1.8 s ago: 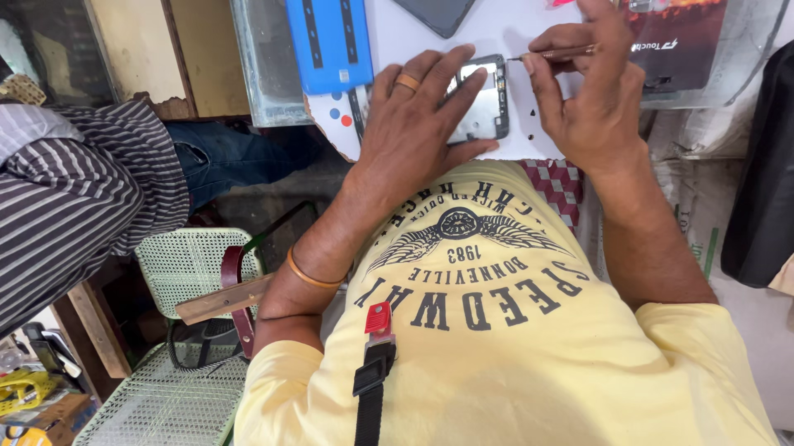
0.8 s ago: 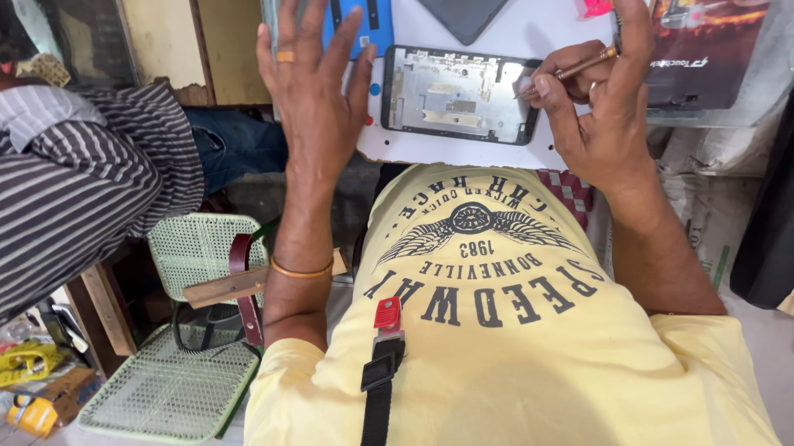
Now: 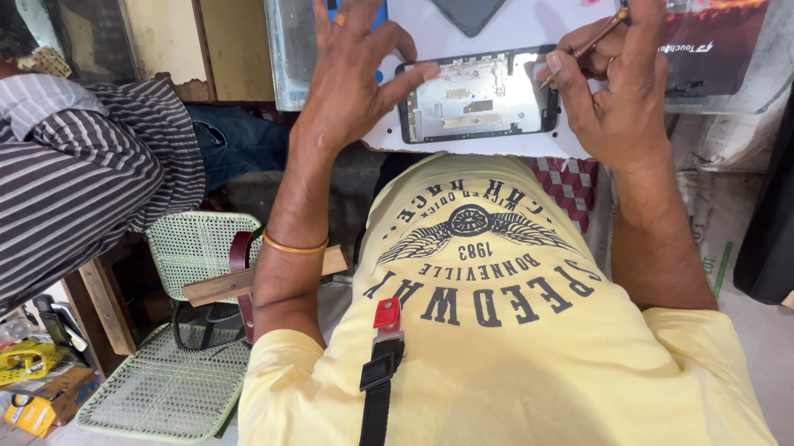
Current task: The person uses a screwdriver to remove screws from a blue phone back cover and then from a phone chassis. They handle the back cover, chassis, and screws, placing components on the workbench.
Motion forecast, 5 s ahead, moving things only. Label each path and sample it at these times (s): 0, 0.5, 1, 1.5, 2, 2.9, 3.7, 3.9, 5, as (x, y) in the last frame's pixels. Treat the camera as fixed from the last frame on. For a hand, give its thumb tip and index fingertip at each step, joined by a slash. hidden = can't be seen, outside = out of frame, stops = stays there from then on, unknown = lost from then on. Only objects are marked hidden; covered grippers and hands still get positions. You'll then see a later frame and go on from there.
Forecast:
thin copper screwdriver: (586, 46) (587, 32) (564, 30) (583, 21) (567, 23) (540, 26) (552, 22) (559, 20) (590, 16)
left hand: (435, 75)/(409, 56) (506, 136)/(504, 67) (504, 138)/(501, 72) (503, 139)/(502, 74) (503, 140)/(500, 76) (504, 140)/(484, 55) (505, 140)/(487, 63) (508, 143)/(487, 65) (510, 149)/(490, 75)
right hand: (562, 57)/outside (607, 17)/outside (589, 14)/(598, 3) (565, 18)/(595, 7) unknown

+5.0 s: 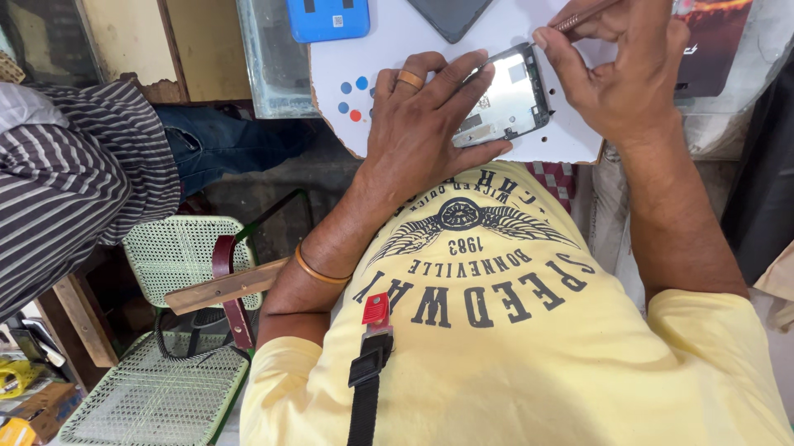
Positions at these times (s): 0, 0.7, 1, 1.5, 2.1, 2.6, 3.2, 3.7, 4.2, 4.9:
phone chassis with silver plate: (483, 103) (480, 101) (476, 101) (474, 115) (472, 136) (450, 142) (462, 139) (461, 121) (464, 116) (455, 107)
thin copper screwdriver: (583, 16) (584, 23) (573, 25) (570, 63) (597, 83) (527, 26) stops
yellow and black screwdriver: hidden hidden hidden (618, 14) (618, 14) (618, 14) (618, 14) (647, 28) (634, 89) (611, 51)
left hand: (505, 152)/(482, 77) (501, 153)/(484, 75) (497, 152)/(491, 63) (497, 150)/(479, 63) (491, 145)/(487, 105) (458, 110)/(453, 100) (526, 84)/(524, 61) (487, 171)/(483, 96) (487, 174)/(488, 91) (480, 164)/(500, 96)
right hand: (546, 29)/outside (544, 38)/(604, 3) (547, 41)/(605, 9) (550, 72)/(575, 39) (515, 119)/(525, 101) (519, 80)/(522, 62) (606, 37)/(641, 22) (640, 41)/(653, 27) (647, 104)/(667, 81) (589, 66)/(640, 12)

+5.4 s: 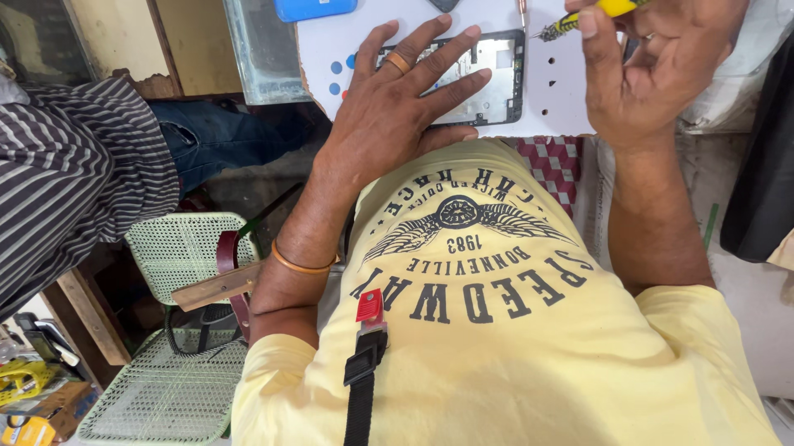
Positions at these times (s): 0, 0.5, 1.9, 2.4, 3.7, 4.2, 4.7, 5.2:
phone chassis with silver plate: (449, 82) (449, 83) (450, 82) (447, 82) (452, 54) stops
yellow and black screwdriver: (602, 10) (593, 9) (576, 14) (576, 7) hidden hidden hidden hidden
left hand: (474, 141)/(487, 80) (474, 142)/(487, 82) (473, 138)/(485, 81) (471, 138)/(478, 77) (465, 112)/(454, 38) stops
right hand: (591, 11)/outside (567, 12)/outside (557, 28)/outside (562, 40)/outside unknown

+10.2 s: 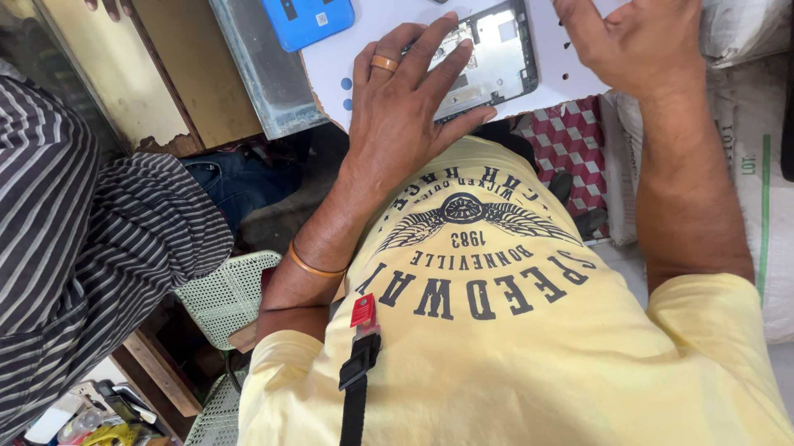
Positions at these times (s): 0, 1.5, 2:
left hand: (488, 118)/(462, 53) (497, 12)/outside (465, 133)/(449, 14)

